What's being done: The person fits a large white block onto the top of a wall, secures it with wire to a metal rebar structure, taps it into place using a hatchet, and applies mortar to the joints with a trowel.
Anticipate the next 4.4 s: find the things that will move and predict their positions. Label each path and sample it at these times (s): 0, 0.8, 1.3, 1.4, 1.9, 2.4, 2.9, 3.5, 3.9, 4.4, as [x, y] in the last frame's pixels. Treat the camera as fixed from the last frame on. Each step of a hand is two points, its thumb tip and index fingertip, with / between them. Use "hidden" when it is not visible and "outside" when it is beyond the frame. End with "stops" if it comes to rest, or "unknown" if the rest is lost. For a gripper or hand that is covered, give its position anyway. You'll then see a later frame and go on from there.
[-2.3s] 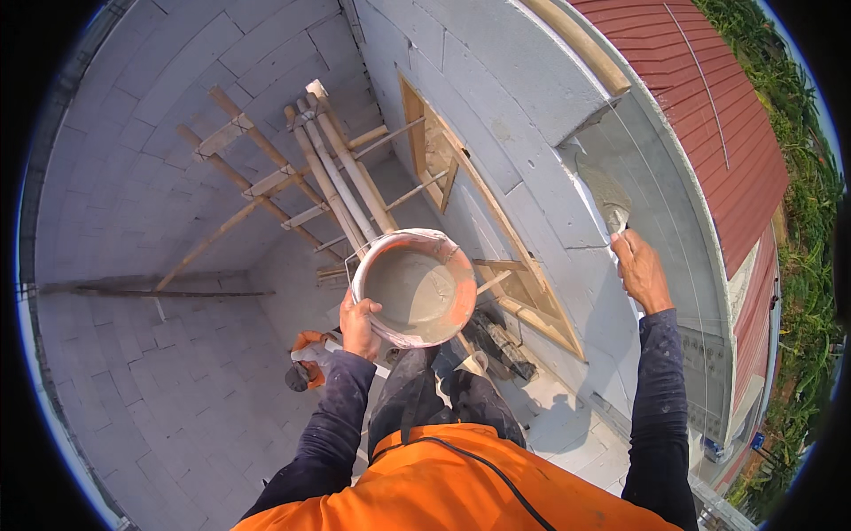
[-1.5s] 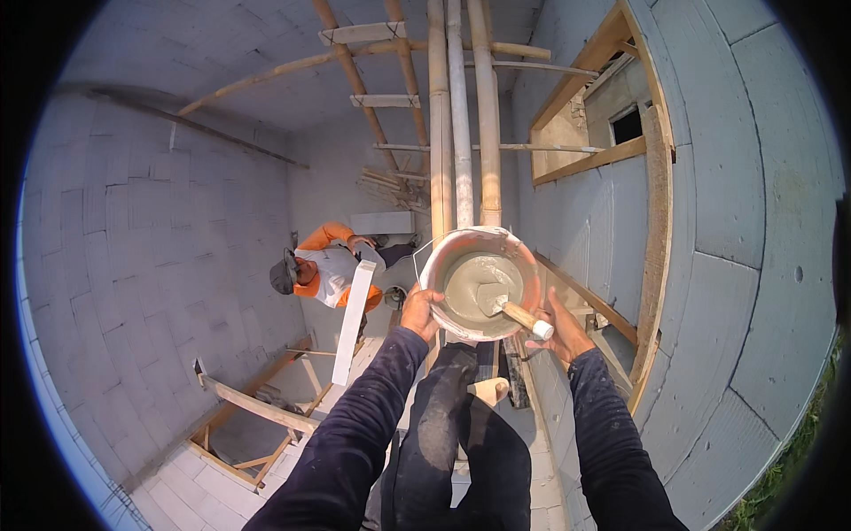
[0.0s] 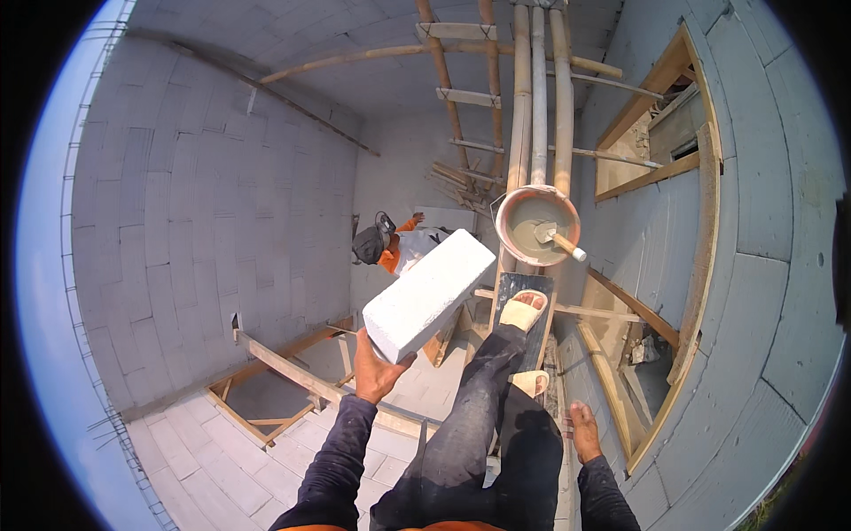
large white block: [428, 295] hidden hidden hidden outside hidden hidden hidden hidden hidden

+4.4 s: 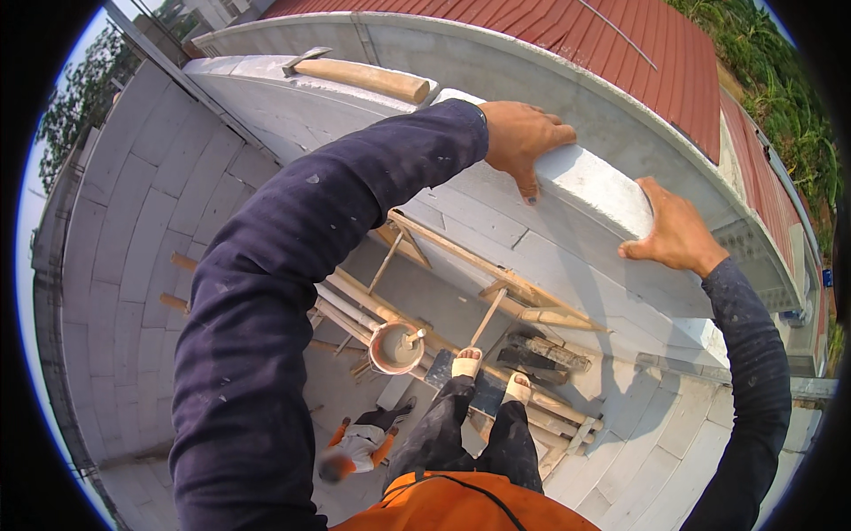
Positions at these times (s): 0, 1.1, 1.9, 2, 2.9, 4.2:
large white block: [574, 206] [605, 229] [576, 221] [590, 221] [588, 221] [583, 218]
left hand: [526, 197]/[565, 142] [435, 151]/[515, 98] [404, 137]/[477, 95] [419, 126]/[495, 88] [407, 129]/[489, 86] [406, 131]/[485, 86]
right hand: [629, 253]/[642, 188] [653, 322]/[681, 302] [636, 309]/[663, 293] [642, 312]/[668, 296] [633, 308]/[660, 293] [636, 307]/[656, 296]

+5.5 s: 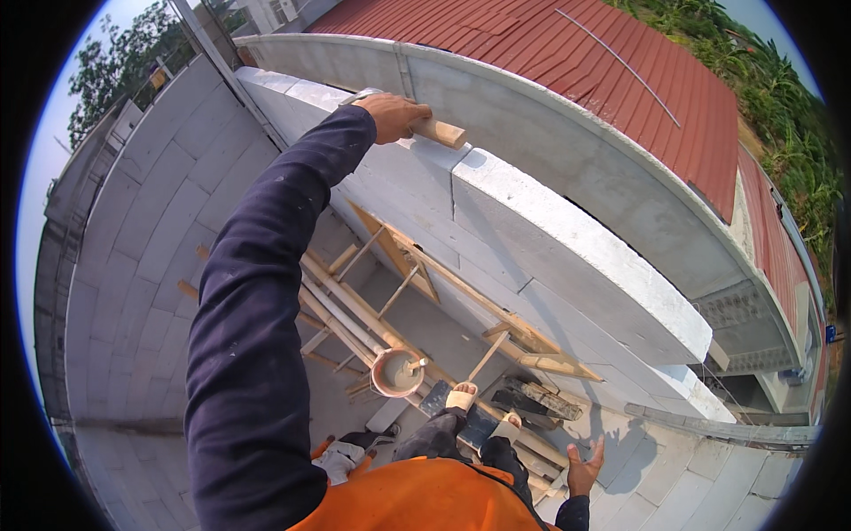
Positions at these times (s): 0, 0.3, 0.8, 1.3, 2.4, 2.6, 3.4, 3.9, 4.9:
hatchet with wooden handle: [406, 119] [432, 77] [640, 283] [583, 233] [653, 343] [616, 432] [676, 418] [662, 406] [667, 332]
left hand: [407, 135]/[421, 116] [428, 96]/[444, 66] [617, 299]/[668, 293] [449, 193]/[480, 144] [457, 197]/[489, 135] [563, 270]/[611, 205] [593, 290]/[632, 246] [591, 290]/[632, 244] [594, 209]/[560, 205]
right hand: [571, 449]/[602, 436] [580, 418]/[601, 396] [613, 355]/[621, 315] [586, 322]/[609, 274] [624, 410]/[617, 389] [605, 470]/[585, 464] [670, 422]/[644, 419] [658, 422]/[630, 429] [665, 381]/[669, 384]

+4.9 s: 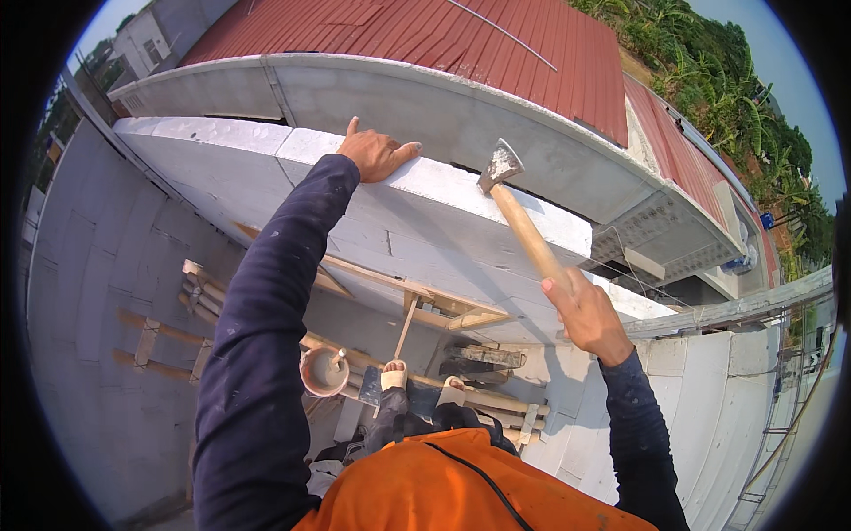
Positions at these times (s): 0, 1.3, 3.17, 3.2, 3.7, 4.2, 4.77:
hatchet with wooden handle: [527, 232] [614, 316] [627, 153] [616, 139] [506, 160] [455, 201] [462, 208]
left hand: [421, 144]/[397, 154] [453, 223]/[482, 167] [375, 134]/[351, 149] [376, 134]/[353, 149] [383, 131]/[365, 148] [390, 125]/[373, 145] [387, 127]/[373, 144]
right hand: [546, 282]/[561, 288] [607, 337]/[583, 337] [547, 259]/[571, 247] [542, 246]/[567, 235] [491, 238]/[517, 227] [477, 262]/[500, 249] [485, 255]/[509, 243]

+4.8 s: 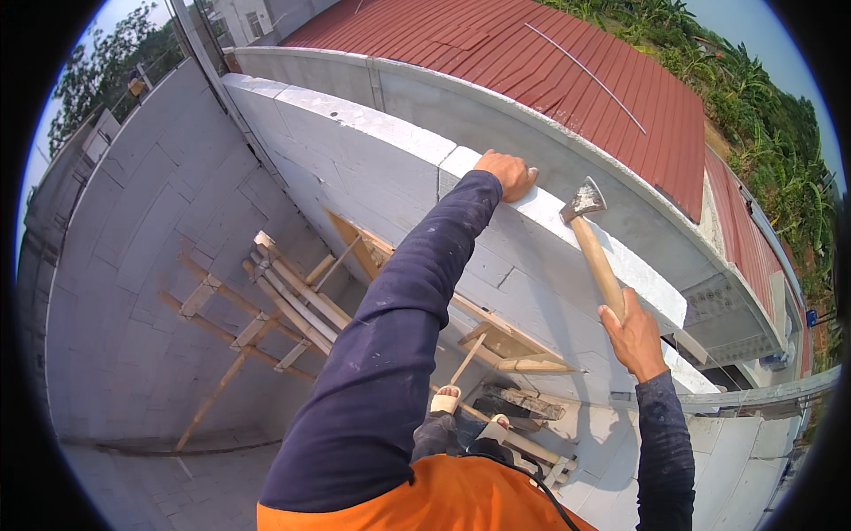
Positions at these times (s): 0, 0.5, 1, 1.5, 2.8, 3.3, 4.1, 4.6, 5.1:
hatchet with wooden handle: [597, 262] [656, 410] [644, 382] [641, 313] [604, 222] [590, 233] [578, 224] [582, 224] [607, 252]
left hand: [538, 170]/[516, 180] [521, 166]/[494, 170] [511, 160]/[486, 162] [422, 255]/[416, 236] [436, 510]/[438, 509] [405, 473]/[400, 467] [359, 429]/[355, 429] [381, 423]/[376, 426] [409, 435]/[402, 438]
right hand: [610, 306]/[627, 299] [656, 419]/[631, 421] [645, 398]/[624, 408] [647, 366]/[660, 339] [618, 248]/[615, 220] [594, 258]/[603, 237] [591, 227]/[592, 214] [573, 228]/[597, 214] [628, 240]/[645, 226]

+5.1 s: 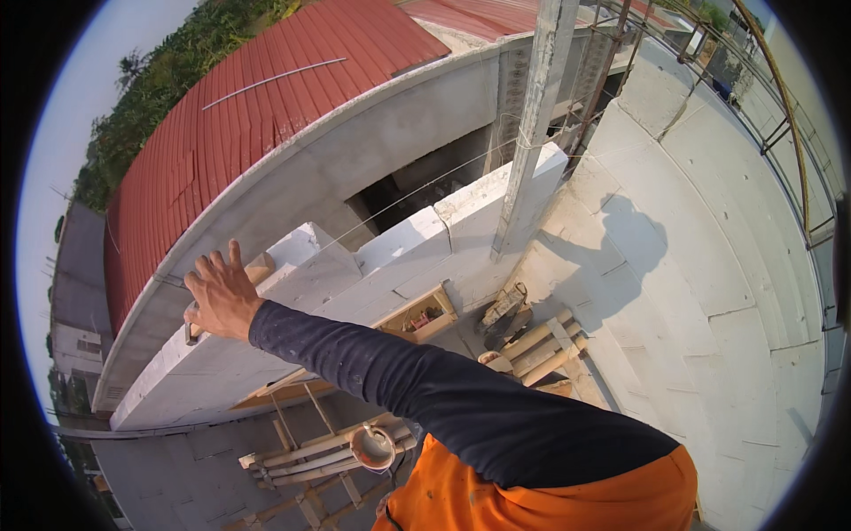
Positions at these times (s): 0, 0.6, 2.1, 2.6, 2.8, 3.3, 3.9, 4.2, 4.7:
large white block: hidden hidden hidden [431, 517] [431, 517] [437, 486] [435, 469] [412, 460] [432, 412]
left hand: [381, 481]/[387, 484] [461, 474]/[451, 471] [517, 455]/[519, 451] [509, 455]/[510, 454] [504, 459]/[503, 468] [485, 456]/[489, 481] [499, 463]/[489, 481] [501, 468]/[485, 484] [466, 475]/[421, 470]
right hand: [191, 314]/[197, 278] [464, 393]/[457, 379] [426, 434]/[418, 421] [436, 458]/[412, 445] [439, 461]/[418, 451] [460, 384]/[447, 372] [457, 418]/[442, 411] [468, 474]/[432, 478] [460, 445]/[430, 452]

